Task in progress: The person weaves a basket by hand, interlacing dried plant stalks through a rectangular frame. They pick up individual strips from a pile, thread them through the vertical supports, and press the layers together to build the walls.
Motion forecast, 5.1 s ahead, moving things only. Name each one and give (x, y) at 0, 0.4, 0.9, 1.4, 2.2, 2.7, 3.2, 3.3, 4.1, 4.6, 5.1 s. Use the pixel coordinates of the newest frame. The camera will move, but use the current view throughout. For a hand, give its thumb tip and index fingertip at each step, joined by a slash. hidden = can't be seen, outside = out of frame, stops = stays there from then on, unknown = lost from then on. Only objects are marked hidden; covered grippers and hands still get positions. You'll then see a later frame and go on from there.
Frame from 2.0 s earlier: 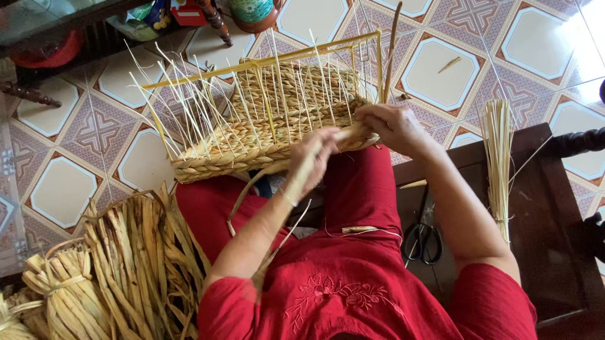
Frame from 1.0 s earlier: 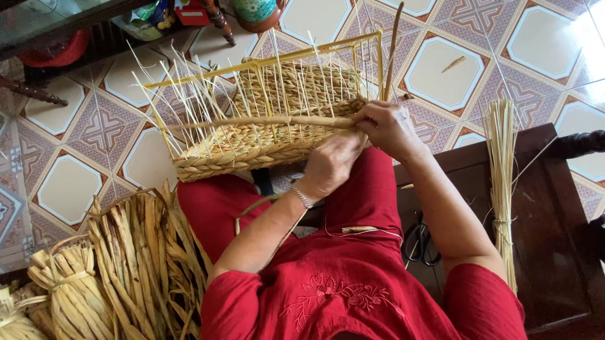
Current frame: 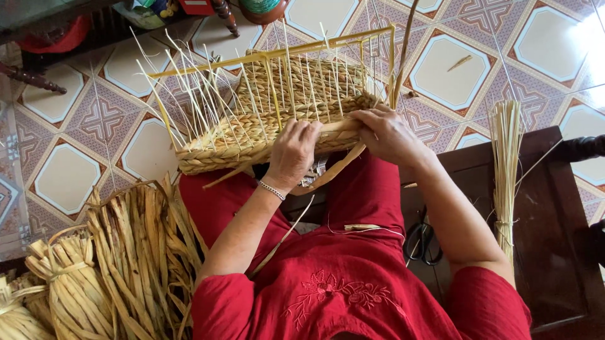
dried plant stalk strip: (265, 156) (270, 165) (273, 155) (327, 135) (341, 137) (328, 133) (281, 144) (281, 146) (265, 164) (332, 185) (307, 184)
dried plant stalk strip: (329, 175) (330, 176) (330, 179) (330, 181) (328, 183) (328, 180) (344, 163) (339, 161) (274, 127) (272, 131) (309, 134)
left hand: (314, 130)/(318, 122) (318, 138)/(317, 140) (322, 126)/(322, 119) (344, 137)/(339, 132) (353, 131)/(352, 126) (331, 133)/(332, 126) (345, 176)/(332, 163) (332, 173)/(323, 165) (348, 117)/(341, 117) (349, 157)/(351, 143) (301, 141)/(302, 126)
right hand: (361, 129)/(352, 116) (355, 123)/(349, 113) (355, 126)/(350, 117) (354, 124)/(352, 119) (356, 125)/(351, 119) (357, 124)/(353, 116) (353, 122)/(353, 118) (363, 129)/(352, 117) (363, 126)/(358, 122) (348, 122)/(350, 122) (346, 128)/(344, 123)

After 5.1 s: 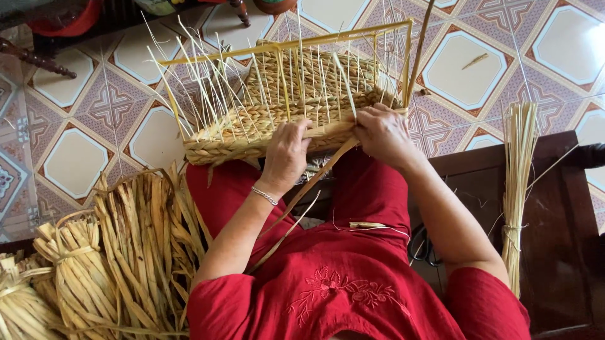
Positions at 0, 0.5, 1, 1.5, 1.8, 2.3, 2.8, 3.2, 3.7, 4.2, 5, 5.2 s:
dried plant stalk strip: (312, 181) (301, 192) (309, 184) (307, 189) (311, 191) (315, 182) (315, 179) (316, 179) (272, 178) (298, 121) (268, 164) (263, 153)
dried plant stalk strip: (317, 131) (325, 156) (264, 155) (342, 138) (347, 138) (341, 139) (270, 166) (315, 140) (281, 146) (262, 159) (311, 188) (310, 188)
left hand: (308, 138)/(310, 123) (327, 153)/(325, 160) (314, 127)/(312, 120) (345, 146)/(341, 125) (351, 144)/(347, 123) (345, 132)/(344, 130) (320, 136)/(322, 133) (315, 143)/(306, 144) (315, 161)/(317, 152) (342, 120)/(339, 119) (315, 138)/(312, 124) (307, 141)/(306, 138)
right hand: (354, 127)/(353, 122) (356, 123)/(358, 123) (352, 129)/(358, 127) (355, 129)/(359, 129) (357, 132)/(359, 128) (359, 128)/(359, 133) (360, 119)/(358, 117) (361, 109)/(361, 110) (347, 128)/(345, 114) (355, 129)/(352, 121) (343, 136)/(344, 129) (345, 118)/(349, 124)

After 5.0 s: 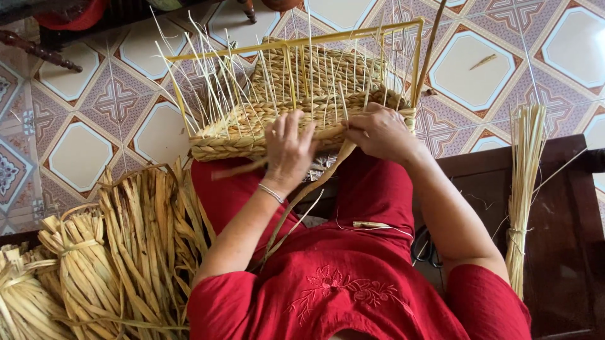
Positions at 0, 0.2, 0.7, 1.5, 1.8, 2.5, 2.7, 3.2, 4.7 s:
rectangular woven basket with yellow frame: (298, 98) (297, 97) (298, 100) (297, 104) (300, 98) (301, 97) (302, 97) (303, 100) (310, 101)
dried plant stalk strip: (269, 161) (264, 149) (317, 143) (273, 152) (315, 195) (317, 187) (295, 184) (293, 102) (314, 131)
dried plant stalk strip: (312, 186) (312, 186) (326, 153) (267, 127) (284, 104) (317, 136) (255, 177) (313, 146) (307, 173)
left hand: (317, 135)/(315, 121) (309, 138)/(308, 135) (310, 166)/(309, 157) (339, 113)/(335, 114) (336, 147)/(340, 144) (319, 164)/(312, 132) (330, 164)/(326, 142) (336, 123)/(331, 117) (309, 135)/(299, 131)
right hand: (345, 134)/(347, 127) (348, 116)/(352, 122) (345, 126)/(337, 116) (350, 130)/(347, 120) (344, 119)/(344, 118) (342, 113)/(347, 100) (342, 124)/(333, 116) (341, 126)/(338, 121) (426, 113)/(433, 106)

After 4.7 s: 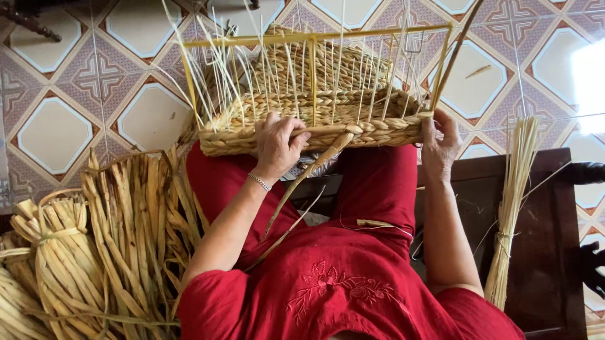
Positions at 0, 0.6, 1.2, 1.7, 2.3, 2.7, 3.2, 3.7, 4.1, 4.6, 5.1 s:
dried plant stalk strip: (317, 130) (323, 131) (316, 133) (313, 131) (306, 144) (267, 157) (320, 190) (313, 177) (310, 174) (310, 177) (307, 181)
dried plant stalk strip: (307, 172) (307, 172) (308, 173) (309, 172) (272, 117) (301, 130) (276, 109) (305, 131) (300, 136) (312, 122) (322, 134)
left hand: (311, 134)/(302, 129) (310, 137)/(305, 134) (302, 138)/(295, 132) (298, 138)/(294, 130) (297, 127)/(301, 129) (336, 108)/(329, 112) (333, 140)/(331, 145) (293, 131)/(292, 129) (289, 139)/(291, 135) (304, 124)/(304, 113) (325, 142)/(320, 144)
right hand: (427, 117)/(433, 110) (383, 118)/(388, 107) (361, 125)/(366, 108) (344, 110)/(356, 87) (342, 137)/(334, 118) (346, 129)/(341, 118) (339, 117)/(341, 113) (336, 125)/(335, 119) (335, 123)/(337, 121) (332, 129)/(334, 125) (336, 125)/(336, 123)

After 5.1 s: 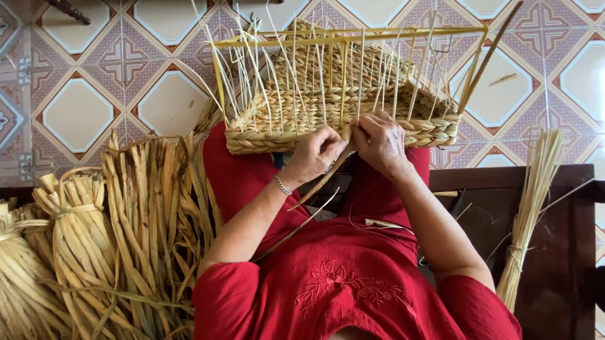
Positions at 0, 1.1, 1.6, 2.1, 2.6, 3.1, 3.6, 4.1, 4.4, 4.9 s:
dried plant stalk strip: (321, 181) (321, 183) (324, 172) (308, 137) (345, 84) (321, 136) (310, 136) (322, 136) (327, 144) (334, 147)
dried plant stalk strip: (340, 136) (346, 139) (325, 140) (271, 147) (260, 164) (332, 145) (324, 146) (317, 123) (332, 88) (311, 116)
left hand: (343, 144)/(337, 146) (347, 131)/(345, 129) (319, 142)/(316, 141) (337, 125)/(329, 116) (341, 106)/(340, 91) (323, 135)/(325, 132) (303, 139)/(287, 130) (313, 130)/(316, 122) (328, 122)/(326, 119) (337, 151)/(333, 152)
right hand: (355, 128)/(356, 126) (356, 127)/(357, 127) (362, 109)/(364, 110) (350, 133)/(348, 117) (348, 120)/(351, 122) (340, 117)/(347, 105) (345, 114)/(346, 107) (333, 131)/(333, 124) (346, 123)/(346, 120) (336, 120)/(333, 117)

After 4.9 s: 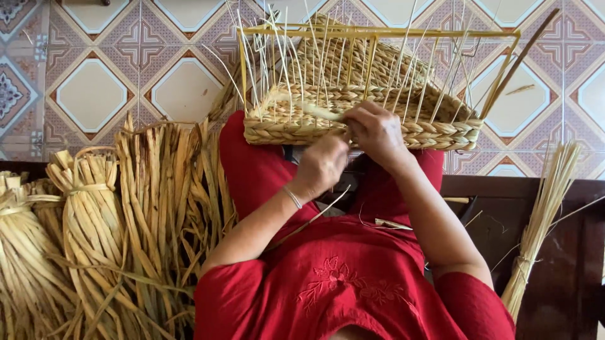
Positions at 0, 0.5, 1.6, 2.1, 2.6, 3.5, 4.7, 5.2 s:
rectangular woven basket with yellow frame: (368, 94) (368, 94) (364, 91) (362, 91) (343, 98) (341, 92) (369, 87) (367, 86)
dried plant stalk strip: (344, 146) (324, 156) (325, 152) (305, 166) (322, 166) (325, 169) (298, 187) hidden
dried plant stalk strip: (323, 112) (322, 131) (329, 119) (314, 133) hidden hidden hidden hidden
long dried plant stalk strip: hidden hidden hidden hidden hidden (216, 153) (251, 165) (245, 179)
left hand: (346, 150)/(343, 151) (305, 133)/(313, 126) (332, 119)/(326, 115) (307, 131)/(302, 120) (248, 143)/(243, 141) (220, 169)/(211, 158) (338, 132)/(334, 126) (324, 149)/(324, 134)
right hand: (348, 119)/(346, 115) (347, 115)/(350, 117) (346, 121)/(346, 113) (331, 136)/(327, 123) (343, 124)/(343, 128) (345, 126)/(345, 126) (345, 134)/(346, 133) (335, 116)/(331, 113)

